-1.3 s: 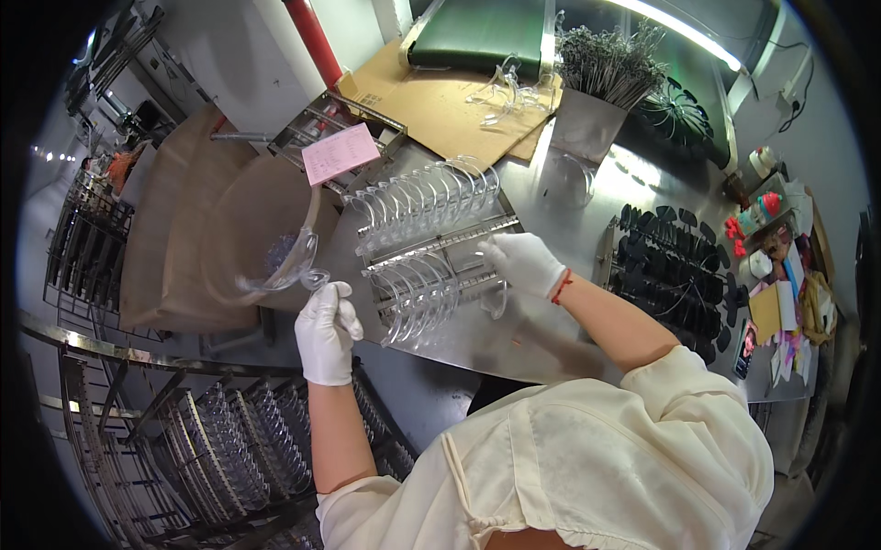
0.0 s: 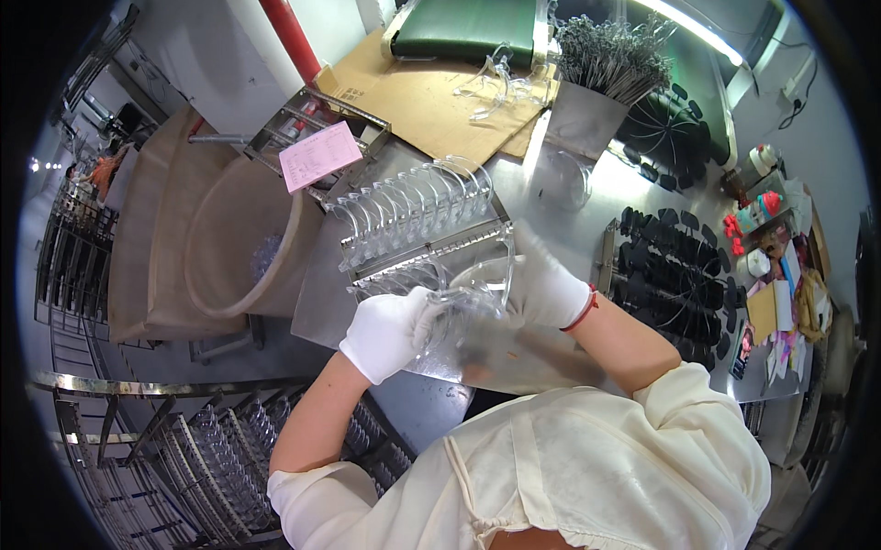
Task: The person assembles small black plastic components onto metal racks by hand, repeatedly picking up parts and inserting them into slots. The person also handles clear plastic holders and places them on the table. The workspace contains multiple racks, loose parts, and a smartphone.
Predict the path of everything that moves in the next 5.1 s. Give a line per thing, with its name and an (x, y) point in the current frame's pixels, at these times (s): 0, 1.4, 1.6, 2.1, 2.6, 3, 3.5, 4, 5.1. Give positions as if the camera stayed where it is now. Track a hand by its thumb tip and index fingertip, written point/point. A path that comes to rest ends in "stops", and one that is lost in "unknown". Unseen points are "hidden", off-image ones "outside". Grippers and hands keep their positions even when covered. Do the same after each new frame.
clear plastic lens molding: (489, 91) (489, 91) (489, 91) (490, 94) (471, 34) (456, 84) (588, 49) (517, 279) (511, 296)
left hand: (437, 307)/(431, 309) (306, 186)/(331, 179) (416, 216)/(426, 209) (484, 325)/(502, 276) (471, 260)/(474, 229) (447, 142)/(432, 69) (549, 74)/(553, 26) (376, 253)/(384, 249) (257, 192)/(290, 177)
right hand: (504, 226)/(462, 279) (471, 273)/(482, 275) (471, 282)/(484, 285) (492, 99)/(507, 107) (512, 58)/(489, 67) (541, 117)/(507, 129) (675, 98)/(614, 106) (510, 246)/(513, 254) (499, 272)/(509, 278)

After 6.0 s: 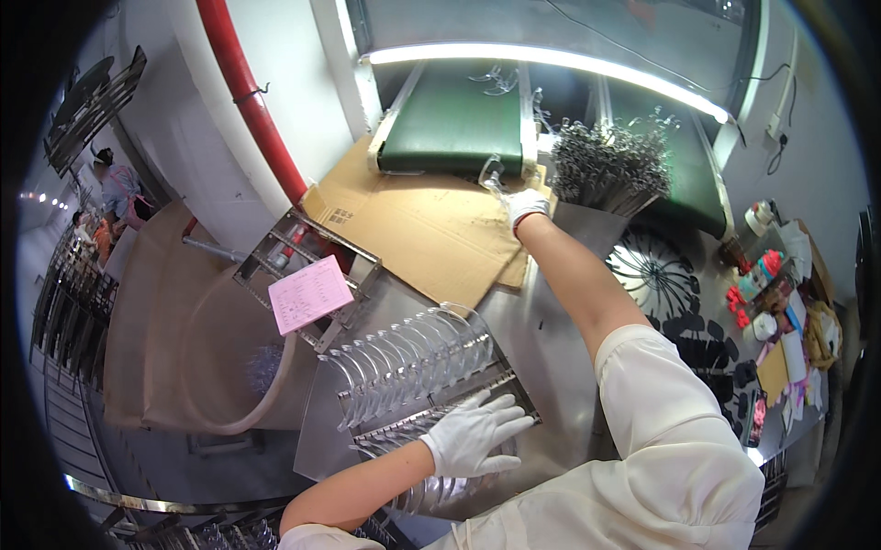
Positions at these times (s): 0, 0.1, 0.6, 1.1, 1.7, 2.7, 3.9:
clear plastic lens molding: (498, 186) (500, 183) (440, 156) (415, 298) (501, 388) (501, 452) hidden
left hand: (517, 463)/(530, 415) (517, 462)/(528, 417) (437, 371)/(431, 341) (417, 346)/(410, 333) (472, 413)/(478, 398) (469, 454)/(478, 466) (525, 418)/(526, 378)
right hand: (514, 205)/(516, 204) (513, 207)/(516, 207) (484, 198)/(481, 184) (583, 405)/(626, 389) (566, 414)/(562, 384) (520, 446)/(505, 432) (583, 135)/(581, 144)

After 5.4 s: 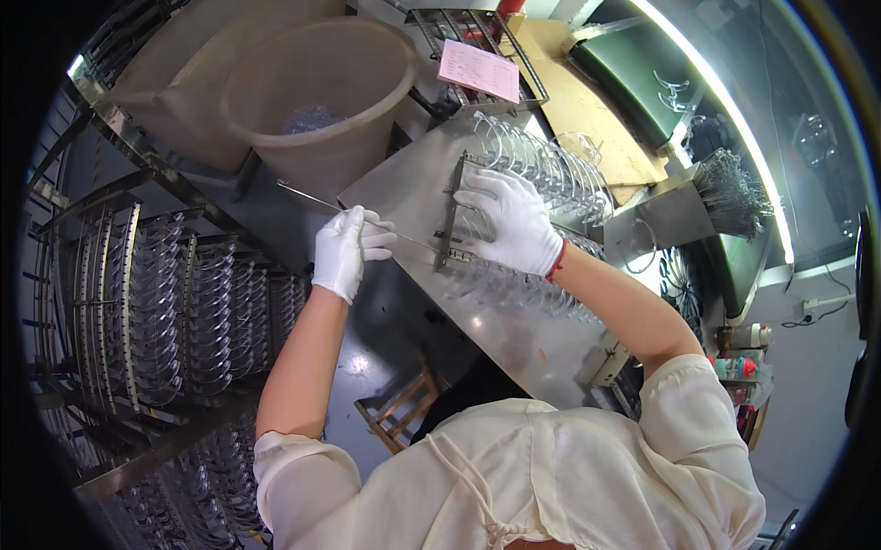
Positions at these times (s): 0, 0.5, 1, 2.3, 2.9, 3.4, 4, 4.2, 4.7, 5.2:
metal rack full of clear lenses: (523, 227) (526, 226) (526, 229) (524, 230) (511, 232) (454, 210) (127, 320) (107, 309) (116, 308) hidden
thin metal rods: (344, 213) (407, 249) (362, 243) (407, 265) hidden hidden hidden hidden hidden hidden
left hand: (356, 207)/(372, 217) (417, 242)/(422, 257) (388, 231)/(394, 241) (422, 272)/(398, 257) (464, 296)/(462, 297) (475, 313)/(385, 248) (135, 244)/(72, 231) (113, 248)/(63, 241) (153, 260)/(81, 242) (74, 276)/(38, 271)
right hand: (470, 243)/(461, 196) (479, 240)/(471, 197) (525, 233)/(529, 194) (592, 276)/(598, 266) (572, 322)/(574, 315) (450, 369)/(444, 354) (446, 354)/(451, 351) (453, 356)/(458, 352) (452, 356)/(460, 353) (450, 369)/(452, 364)

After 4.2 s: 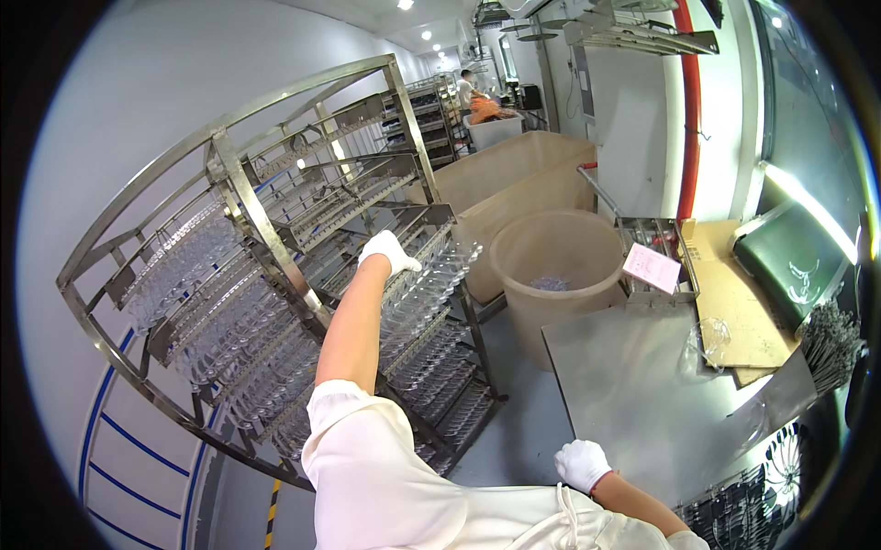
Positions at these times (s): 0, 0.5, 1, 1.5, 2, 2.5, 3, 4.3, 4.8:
metal rack full of clear lenses: (410, 282) (431, 280) hidden hidden hidden hidden hidden hidden hidden
slotted metal rack: hidden hidden hidden (354, 192) (544, 298) (632, 388) (628, 394) stops
clear plastic lens molding: (708, 344) (708, 344) (708, 344) (708, 339) (743, 295) (754, 247) (684, 253) (634, 313) (616, 321)
left hand: (420, 270)/(388, 246) (445, 283)/(410, 253) (381, 264)/(355, 243) (322, 199)/(330, 193) (549, 331)/(542, 337) (625, 424)/(618, 402) (666, 279)/(668, 275) (558, 231)/(572, 242) (617, 259)/(629, 272)
right hand: (560, 463)/(565, 465) (560, 462)/(567, 465) (551, 465)/(555, 465) (705, 357)/(708, 348) (746, 319)/(736, 313) (767, 284)/(741, 269) (699, 270)/(686, 272) (645, 327)/(641, 340) (624, 328)/(628, 346)

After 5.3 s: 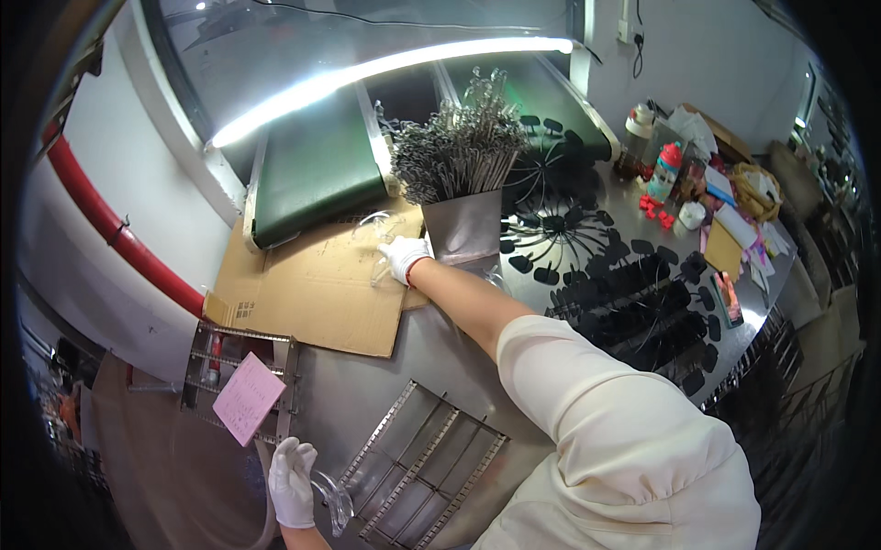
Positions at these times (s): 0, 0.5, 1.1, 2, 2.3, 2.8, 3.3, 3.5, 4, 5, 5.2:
clear plastic lens molding: (381, 245) (295, 494) (331, 487) (330, 478) (348, 494) hidden hidden hidden hidden hidden hidden
wheel of black plastic parts: (546, 157) (546, 157) (546, 157) (546, 157) (546, 157) (546, 157) (602, 125) (688, 164) (438, 392) (477, 362) (629, 334)
wheel of black plastic parts: (557, 230) (557, 230) (557, 230) (557, 230) (557, 230) (557, 230) (557, 230) (557, 230) (562, 231) (629, 142) (532, 300)
left hand: (273, 453)/(288, 440) (294, 477)/(281, 461) (288, 533)/(294, 532) (171, 500)/(176, 478) (284, 464)/(244, 434) (332, 457)/(311, 429) (425, 380)/(414, 356) (584, 305)/(554, 273) (490, 381)/(442, 330) (521, 375)/(452, 313) (630, 357)/(583, 287)
right hand: (387, 256)/(386, 250) (291, 447)/(297, 467) (339, 455)/(369, 457) (341, 440)/(354, 435) (317, 445)/(346, 435) (543, 205)/(544, 206) (581, 153)/(582, 135) (654, 230)/(639, 200) (563, 212)/(555, 209) (646, 186)/(628, 167) (666, 314)/(658, 280)

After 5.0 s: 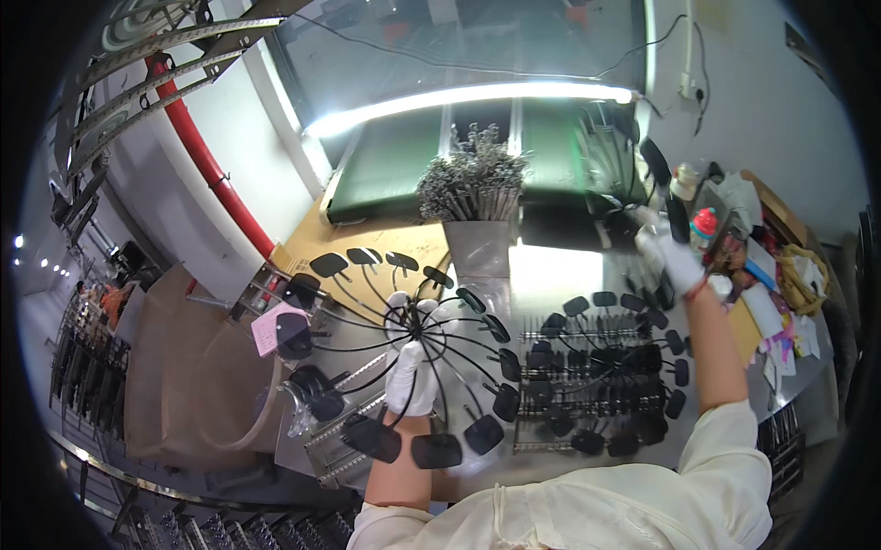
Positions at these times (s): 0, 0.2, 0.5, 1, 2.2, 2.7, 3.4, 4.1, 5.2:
wheel of black plastic parts: (410, 333) (491, 349) (486, 423) (361, 416) (448, 441) (441, 486) (461, 524) (456, 512) (356, 437)
wheel of black plastic parts: (644, 199) (480, 310) (475, 359) (352, 390) (433, 385) (425, 422) (436, 443) (434, 437) (356, 386)
wheel of black plastic parts: (606, 368) (606, 368) (606, 368) (609, 365) (440, 387) (428, 428) (440, 451) (437, 444) (356, 391)
left hand: (420, 345)/(406, 295) (499, 365)/(486, 301) (503, 414)/(488, 338) (359, 407)/(336, 363) (473, 439)/(445, 363) (435, 517)/(465, 445) (431, 529)/(478, 456) (420, 511)/(470, 439) (385, 403)/(420, 377)
right hand: (638, 243)/(625, 222) (581, 357)/(567, 320) (516, 419)/(504, 381) (627, 383)/(634, 370) (483, 432)/(473, 394) (517, 361)/(502, 333) (522, 374)/(499, 355) (529, 363)/(499, 353) (572, 431)/(563, 426)

